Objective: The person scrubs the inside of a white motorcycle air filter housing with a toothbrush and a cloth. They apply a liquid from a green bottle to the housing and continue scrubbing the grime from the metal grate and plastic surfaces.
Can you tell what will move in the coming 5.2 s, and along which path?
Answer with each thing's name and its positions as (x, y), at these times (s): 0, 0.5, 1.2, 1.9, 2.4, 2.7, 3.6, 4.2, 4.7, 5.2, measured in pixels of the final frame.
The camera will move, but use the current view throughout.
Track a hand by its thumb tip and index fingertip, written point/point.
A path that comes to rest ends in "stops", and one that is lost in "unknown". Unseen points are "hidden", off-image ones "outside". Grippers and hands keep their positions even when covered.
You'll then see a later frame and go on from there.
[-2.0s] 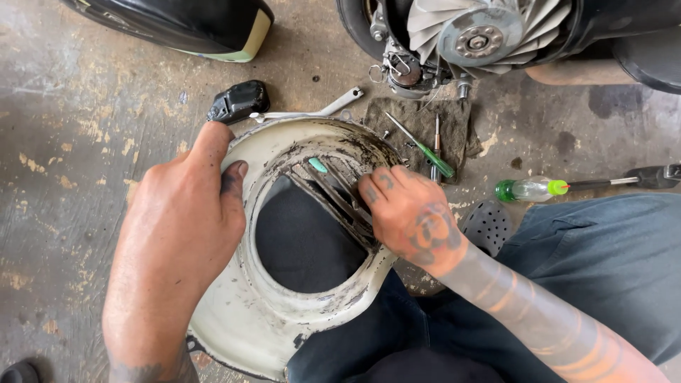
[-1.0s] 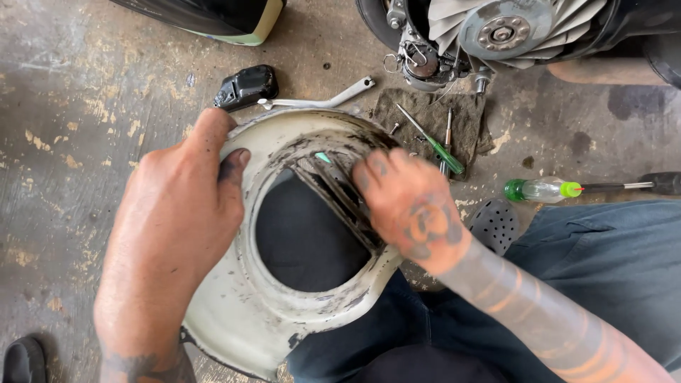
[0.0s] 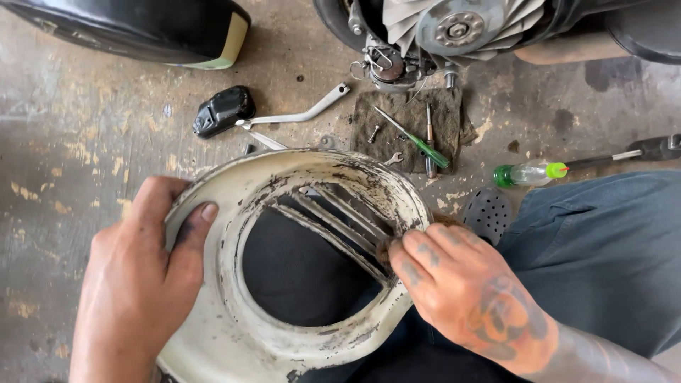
white round metal housing with grate: (287, 271) (290, 271) (267, 275) (273, 266) (286, 271) (284, 273) (265, 275) (266, 281) (276, 280) (275, 285)
brown cloth: (410, 243) (442, 228) (349, 239) (367, 238) (383, 237) (374, 235) hidden hidden (358, 247) (369, 270)
left hand: (203, 216)/(185, 196) (198, 217)/(186, 201) (197, 217)/(188, 205) (188, 215)/(178, 194) (193, 220)/(184, 201) (189, 226)/(181, 206) (196, 222)/(181, 219) (201, 220)/(187, 210) (202, 222)/(181, 214) (205, 231)/(190, 229)
right hand: (406, 266)/(392, 245) (425, 284)/(409, 260) (361, 234)/(344, 218) (338, 195)/(334, 194) (400, 226)/(390, 214) (377, 231)/(377, 223) (346, 205)/(348, 210) (366, 234)/(359, 226) (357, 228)/(349, 210) (338, 208)/(336, 207)

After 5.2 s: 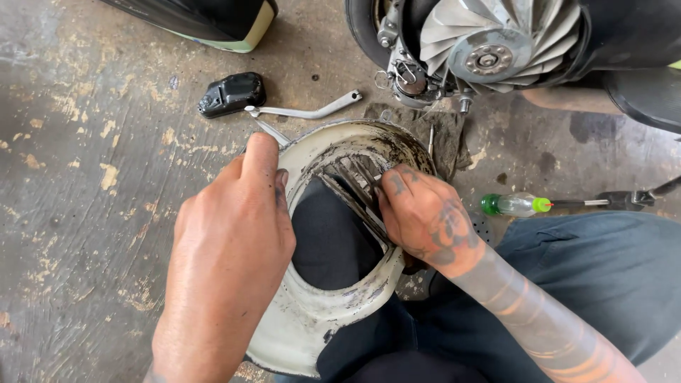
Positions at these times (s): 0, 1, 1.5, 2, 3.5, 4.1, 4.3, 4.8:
left hand: (274, 183)/(265, 177) (277, 189)/(276, 164) (272, 188)/(265, 175) (269, 179)/(257, 172) (269, 188)/(263, 169) stops
right hand: (384, 190)/(385, 187) (371, 180)/(378, 177) (366, 185)/(368, 176) (382, 212)/(379, 193) (372, 204)/(370, 200) (346, 166)/(351, 171) (346, 170)/(352, 170) (389, 223)/(391, 220)

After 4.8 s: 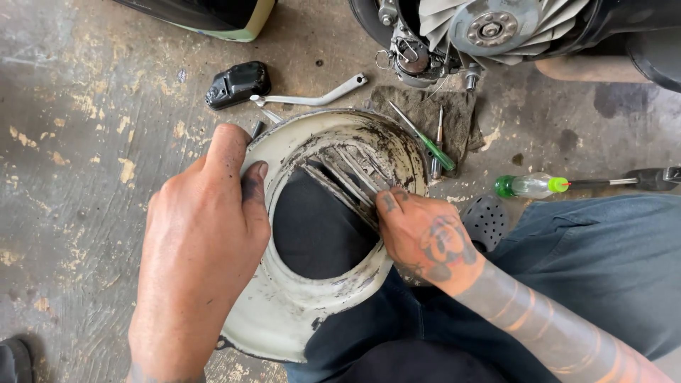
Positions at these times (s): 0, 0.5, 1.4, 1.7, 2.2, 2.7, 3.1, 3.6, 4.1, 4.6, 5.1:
white round metal housing with grate: (319, 234) (319, 232) (327, 241) (327, 236) (319, 228) (321, 232) (324, 235) (321, 236) (321, 249) (319, 251) (334, 248)
brown cloth: (389, 244) (394, 245) (402, 249) (401, 249) (398, 249) (395, 250) (401, 268) (397, 266) (392, 264) (403, 245) (419, 255)
left hand: (252, 177)/(239, 161) (253, 183)/(244, 165) (259, 180)/(243, 158) (257, 176)/(245, 162) (257, 181)/(246, 160) (259, 184)/(246, 160) (259, 180)/(244, 163) (260, 182)/(248, 171) (264, 189)/(251, 175) (268, 186)/(253, 172) (268, 187)/(253, 170)
right hand: (384, 210)/(385, 207) (335, 156)/(341, 163) (403, 242)/(402, 227) (391, 236)/(391, 228) (358, 196)/(362, 197) (316, 158)/(320, 159) (348, 188)/(350, 182) (365, 205)/(375, 211) (311, 172)/(316, 174) (333, 152)/(341, 153) (376, 146)/(377, 145)

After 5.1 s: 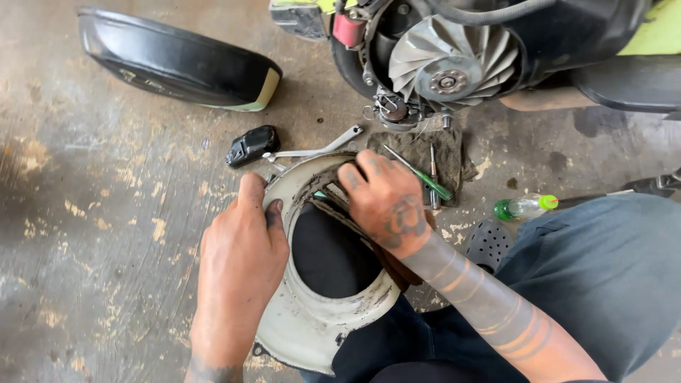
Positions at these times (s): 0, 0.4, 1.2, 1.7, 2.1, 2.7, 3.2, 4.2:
white round metal housing with grate: (328, 261) (330, 260) (327, 254) (329, 257) (322, 258) (321, 262) (316, 268) (314, 273)
brown cloth: (399, 261) (399, 255) (412, 269) (391, 192) (392, 217) (403, 218) (389, 211) (398, 226)
left hand: (271, 214)/(259, 201) (276, 207)/(268, 197) (262, 210)/(253, 191) (263, 217)/(252, 200) (257, 220)/(247, 204) (256, 226)/(246, 209) (251, 226)/(241, 210) (250, 232)/(244, 215)
right hand: (355, 175)/(354, 174) (408, 211)/(407, 207) (420, 254)/(425, 247) (378, 149)/(380, 144) (403, 187)/(408, 189) (399, 182)/(403, 178) (381, 186)/(390, 185) (391, 190)/(396, 194)

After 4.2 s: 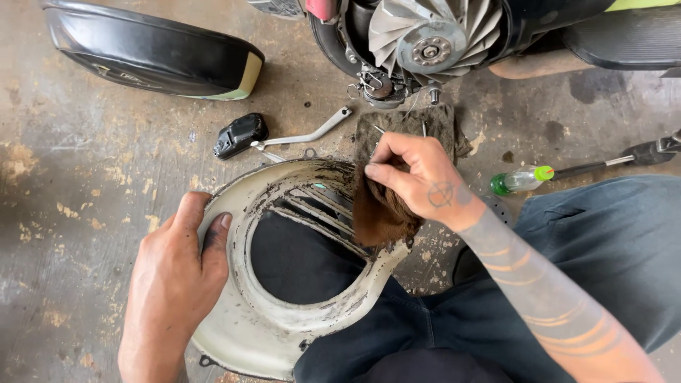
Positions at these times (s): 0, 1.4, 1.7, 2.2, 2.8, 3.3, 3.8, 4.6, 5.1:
white round metal housing with grate: (294, 266) (290, 264) (291, 256) (287, 254) (282, 257) (278, 260) (276, 254) (267, 250) (270, 247)
brown cloth: (381, 211) (421, 259) (455, 219) (401, 223) (456, 179) (403, 244) (420, 202) (421, 214) (400, 224)
left hand: (220, 227)/(212, 209) (214, 223)/(198, 208) (207, 226)/(187, 213) (204, 225)/(188, 209) (195, 230)/(180, 213) (197, 228)/(182, 214) (191, 229)/(174, 217) (179, 228)/(160, 217) (184, 225)/(166, 211)
right hand: (371, 172)/(377, 176) (430, 270)/(428, 247) (472, 216)/(472, 210) (403, 215)/(400, 221) (456, 203)/(451, 186) (403, 229)/(394, 216) (420, 226)/(404, 199) (430, 213)/(418, 190) (404, 204)/(392, 199)

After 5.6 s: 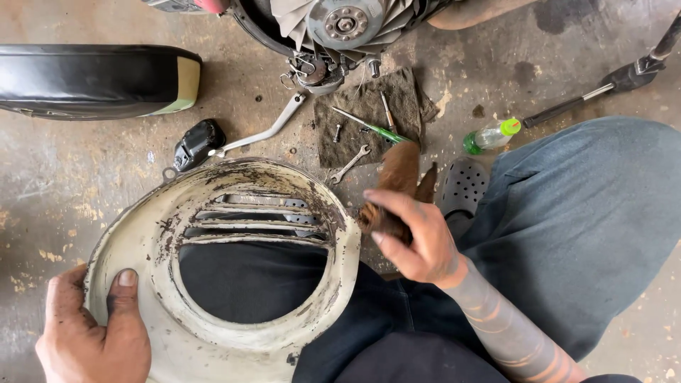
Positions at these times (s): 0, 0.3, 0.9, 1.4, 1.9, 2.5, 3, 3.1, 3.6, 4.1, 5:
white round metal housing with grate: (223, 274) (221, 277) (226, 281) (221, 282) (219, 290) (224, 288) (225, 282) (224, 283) (229, 276) (225, 284) (242, 273)
brown cloth: (396, 194) (372, 214) (385, 220) (368, 208) (356, 225) (358, 230) (352, 223) (354, 222) (373, 214) (353, 222) (381, 204)
left hand: (119, 278)/(88, 273) (119, 280)/(92, 278) (119, 287)/(92, 283) (117, 287)/(90, 286) (114, 296)/(91, 291) (120, 278)/(96, 271) (119, 280)/(98, 268) (118, 279)/(93, 267) (120, 276)/(93, 270) (120, 279)/(98, 272) (118, 262)/(112, 244)
right hand: (380, 236)/(366, 196) (369, 250)/(357, 220) (397, 221)/(379, 205) (351, 240)/(351, 220) (344, 235)/(341, 217) (356, 238)/(348, 221) (350, 203)/(350, 207) (351, 200)/(350, 204) (373, 208)/(366, 195) (354, 211)/(353, 203) (389, 184)/(378, 177)

